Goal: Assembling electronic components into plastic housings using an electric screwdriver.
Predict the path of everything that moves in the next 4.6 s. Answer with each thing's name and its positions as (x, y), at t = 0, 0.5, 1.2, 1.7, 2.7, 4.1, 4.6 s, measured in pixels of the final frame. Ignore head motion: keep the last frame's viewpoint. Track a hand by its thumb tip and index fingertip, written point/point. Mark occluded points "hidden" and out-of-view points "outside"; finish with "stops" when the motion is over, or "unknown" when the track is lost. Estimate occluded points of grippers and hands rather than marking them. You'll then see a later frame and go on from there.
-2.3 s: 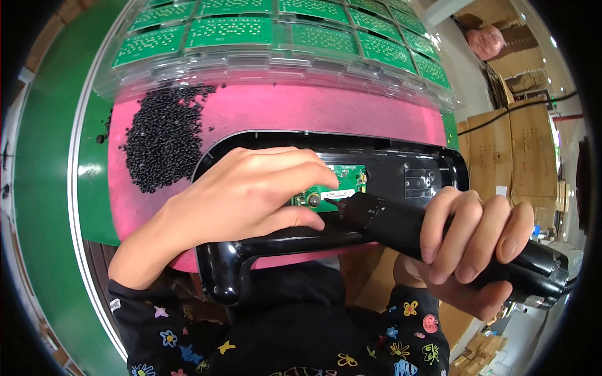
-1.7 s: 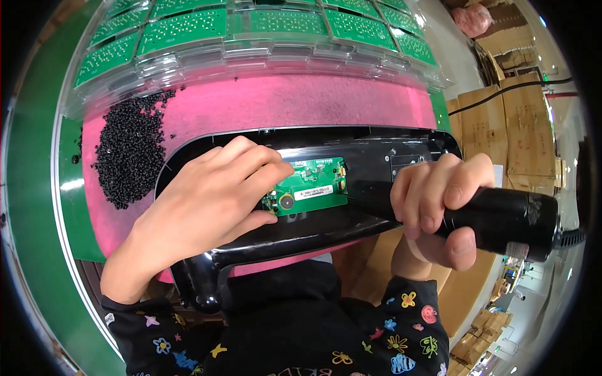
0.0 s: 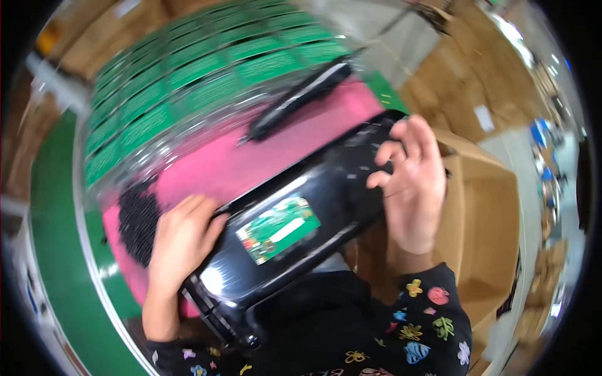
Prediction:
black plastic housing with green circuit board: (301, 214) (295, 184) (225, 88) (58, 297) (67, 306) (67, 306) hidden
empty open cardboard box: (475, 226) (472, 240) (482, 214) stops
left hand: (223, 220)/(215, 210) (203, 211)/(193, 197) (109, 257)/(107, 254) (83, 339)/(78, 325) (107, 277)/(109, 275) (176, 241)/(182, 240) (303, 296)/(306, 298)
right hand: (414, 156)/(407, 117) (473, 225)/(484, 223) (434, 233)/(435, 240) (418, 206)/(418, 206) (449, 131)/(457, 120) unknown

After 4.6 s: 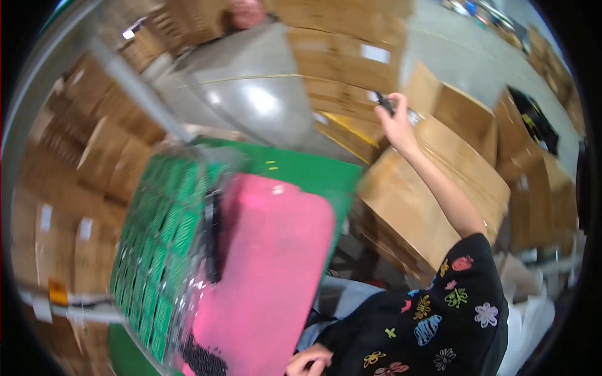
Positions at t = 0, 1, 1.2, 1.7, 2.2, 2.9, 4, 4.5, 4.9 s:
small black box cutter: (385, 103) (462, 208) (487, 229) (460, 206) (477, 198) (410, 148) (415, 189) (495, 238) (497, 229)
left hand: (320, 354)/(324, 354) (337, 271)/(341, 270) (336, 272)/(338, 272) (337, 272)/(339, 270) (341, 270)/(343, 268) (354, 270)/(355, 268) (350, 265)/(353, 264) stops
right hand: (381, 106)/(388, 98) (464, 216)/(462, 207) (491, 237)/(488, 227) (459, 208)/(465, 207) (477, 201)/(483, 197) (411, 149)/(416, 144) (415, 192)/(421, 189) (494, 236)/(498, 235) (497, 230)/(501, 230)

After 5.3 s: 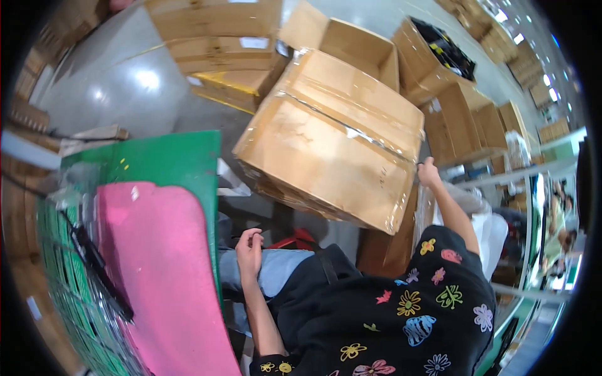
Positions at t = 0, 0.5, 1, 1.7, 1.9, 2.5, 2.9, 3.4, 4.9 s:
taped cardboard box of housings: (334, 139) (334, 139) (351, 140) (308, 168) (323, 160) (308, 166) (304, 169) (309, 170) (321, 171)
small black box cutter: (420, 164) (387, 137) (391, 138) (399, 142) (406, 139) (292, 89) (286, 72) (299, 76) hidden
left hand: (257, 234)/(260, 231) (239, 239)/(241, 234) (236, 240)/(238, 236) (359, 138)/(359, 129) (379, 131)/(373, 126) (386, 135)/(380, 129) (385, 133)/(381, 127) (385, 134)/(382, 125) (363, 199)/(315, 180)
right hand: (416, 167)/(422, 166) (386, 135)/(389, 135) (406, 120)/(411, 120) (405, 141)/(409, 142) (408, 137)/(410, 140) (291, 83)/(288, 83) (280, 66)/(281, 63) (295, 74)/(299, 70) (422, 208)/(405, 220)

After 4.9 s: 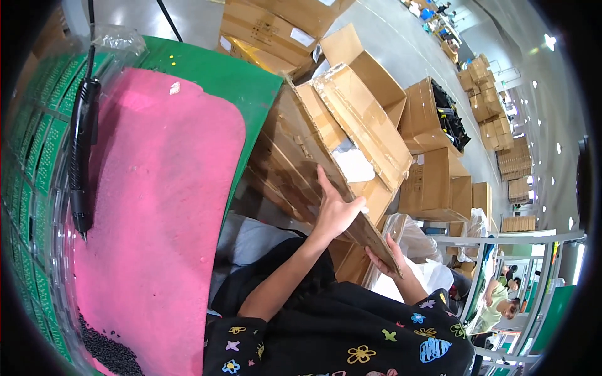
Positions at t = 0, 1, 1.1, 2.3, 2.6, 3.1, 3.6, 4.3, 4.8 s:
taped cardboard box of housings: (339, 160) (336, 159) (337, 164) (336, 139) (325, 131) (319, 140) (330, 153) (306, 158) (306, 158)
small black box cutter: hidden (417, 207) (422, 207) hidden hidden (319, 193) (399, 216) (280, 287) outside
left hand: (362, 198)/(320, 170) (295, 192)/(277, 188) (284, 199)/(267, 197) (280, 181)/(263, 167) (273, 180)/(257, 171) (272, 178)/(261, 171) (273, 174)/(268, 167) (266, 301)/(257, 293) outside
right hand: (390, 234)/(370, 240) (413, 210)/(424, 206) (416, 212)/(426, 208) (308, 88)/(314, 70) (246, 106)/(245, 83) (324, 193)/(324, 186) (397, 221)/(402, 225) (291, 169)/(276, 128) (307, 107)/(295, 94)

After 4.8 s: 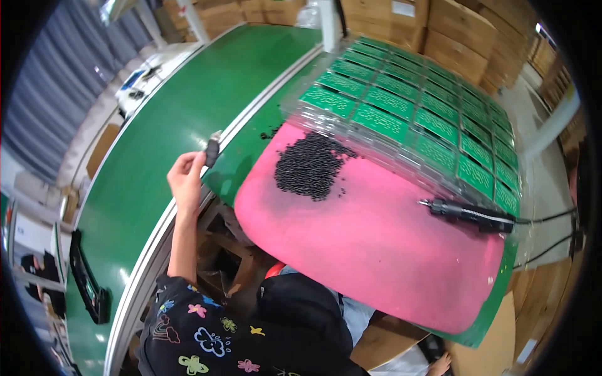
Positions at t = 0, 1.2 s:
small black box cutter: (213, 150) (258, 162)
bare black plastic housing: (433, 350) (464, 356)
left hand: (199, 156)/(199, 155) (375, 211)/(383, 198)
right hand: (433, 361)/(447, 350) (515, 327)/(528, 311)

